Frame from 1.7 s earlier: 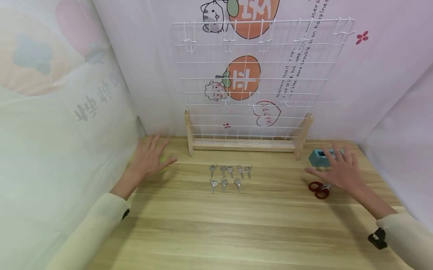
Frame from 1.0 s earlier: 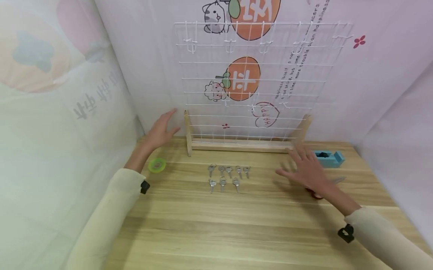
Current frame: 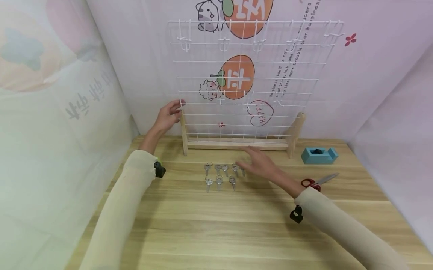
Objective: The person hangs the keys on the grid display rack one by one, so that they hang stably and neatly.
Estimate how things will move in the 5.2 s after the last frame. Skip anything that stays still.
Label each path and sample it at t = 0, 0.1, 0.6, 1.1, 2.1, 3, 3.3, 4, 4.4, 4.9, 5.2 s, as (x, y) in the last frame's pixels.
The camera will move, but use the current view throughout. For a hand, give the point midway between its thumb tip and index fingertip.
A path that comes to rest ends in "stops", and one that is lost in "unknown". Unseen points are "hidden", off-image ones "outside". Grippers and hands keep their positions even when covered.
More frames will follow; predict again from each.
silver key with ring: (207, 168) (207, 168) (207, 168) (207, 168) (206, 160) (195, 104) (188, 73) (182, 58) stops
right hand: (241, 155) (238, 155) (222, 159) (215, 162) (211, 152) (200, 93) (194, 60) (187, 41) (196, 45) (209, 77) (215, 99)

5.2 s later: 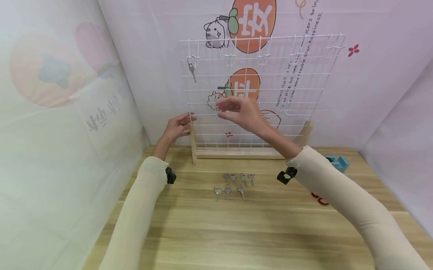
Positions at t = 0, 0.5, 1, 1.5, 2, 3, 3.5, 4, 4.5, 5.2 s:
silver key with ring: (227, 178) (227, 178) (227, 178) (227, 178) (227, 178) (226, 178) (227, 167) (227, 136) (229, 94) (232, 65)
right hand: (222, 110) (229, 138) (232, 156) (234, 169) (233, 177) (231, 173) (229, 159) (231, 128) (236, 85) (237, 53)

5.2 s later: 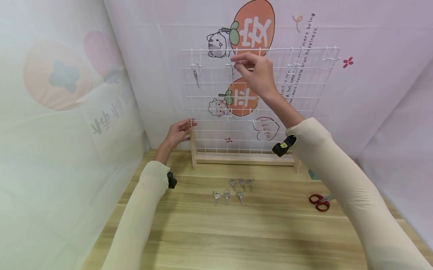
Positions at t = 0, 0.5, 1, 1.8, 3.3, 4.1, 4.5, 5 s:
silver key with ring: (233, 184) (233, 184) (233, 184) (233, 184) (233, 182) (234, 172) (236, 159) (244, 141)
right hand: (238, 62) (239, 68) (240, 89) (241, 142) (239, 180) (238, 168) (241, 154) (249, 134)

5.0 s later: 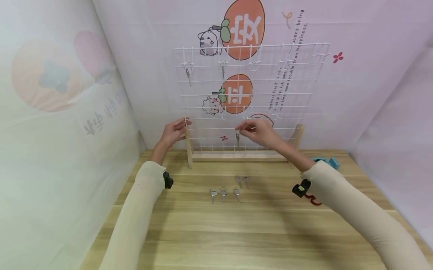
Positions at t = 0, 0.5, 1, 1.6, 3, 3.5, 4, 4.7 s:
silver key with ring: (238, 138) (244, 114) (253, 82) (258, 74) (254, 72) stops
right hand: (243, 131) (250, 105) (260, 72) (265, 60) (259, 108) (256, 130) (253, 147) (247, 165)

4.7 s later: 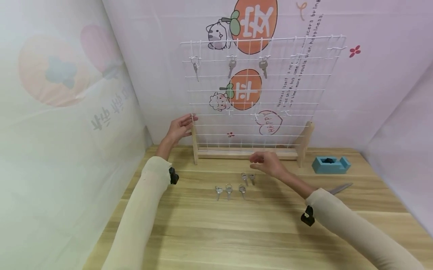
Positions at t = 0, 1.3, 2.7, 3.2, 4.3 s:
silver key with ring: (244, 178) (244, 179) (246, 173) (257, 156) (295, 85)
right hand: (254, 163) (248, 175) (251, 168) (263, 152) (308, 76)

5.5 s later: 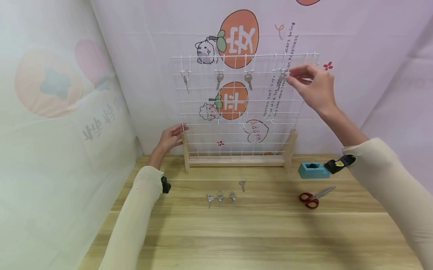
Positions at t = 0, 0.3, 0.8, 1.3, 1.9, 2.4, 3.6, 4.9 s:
silver key with ring: (242, 184) (242, 184) (242, 184) (242, 184) (242, 184) (242, 184) (245, 182) (284, 133)
right hand: (293, 75) (287, 88) (270, 119) (258, 147) (254, 164) (251, 174) (253, 177) (289, 126)

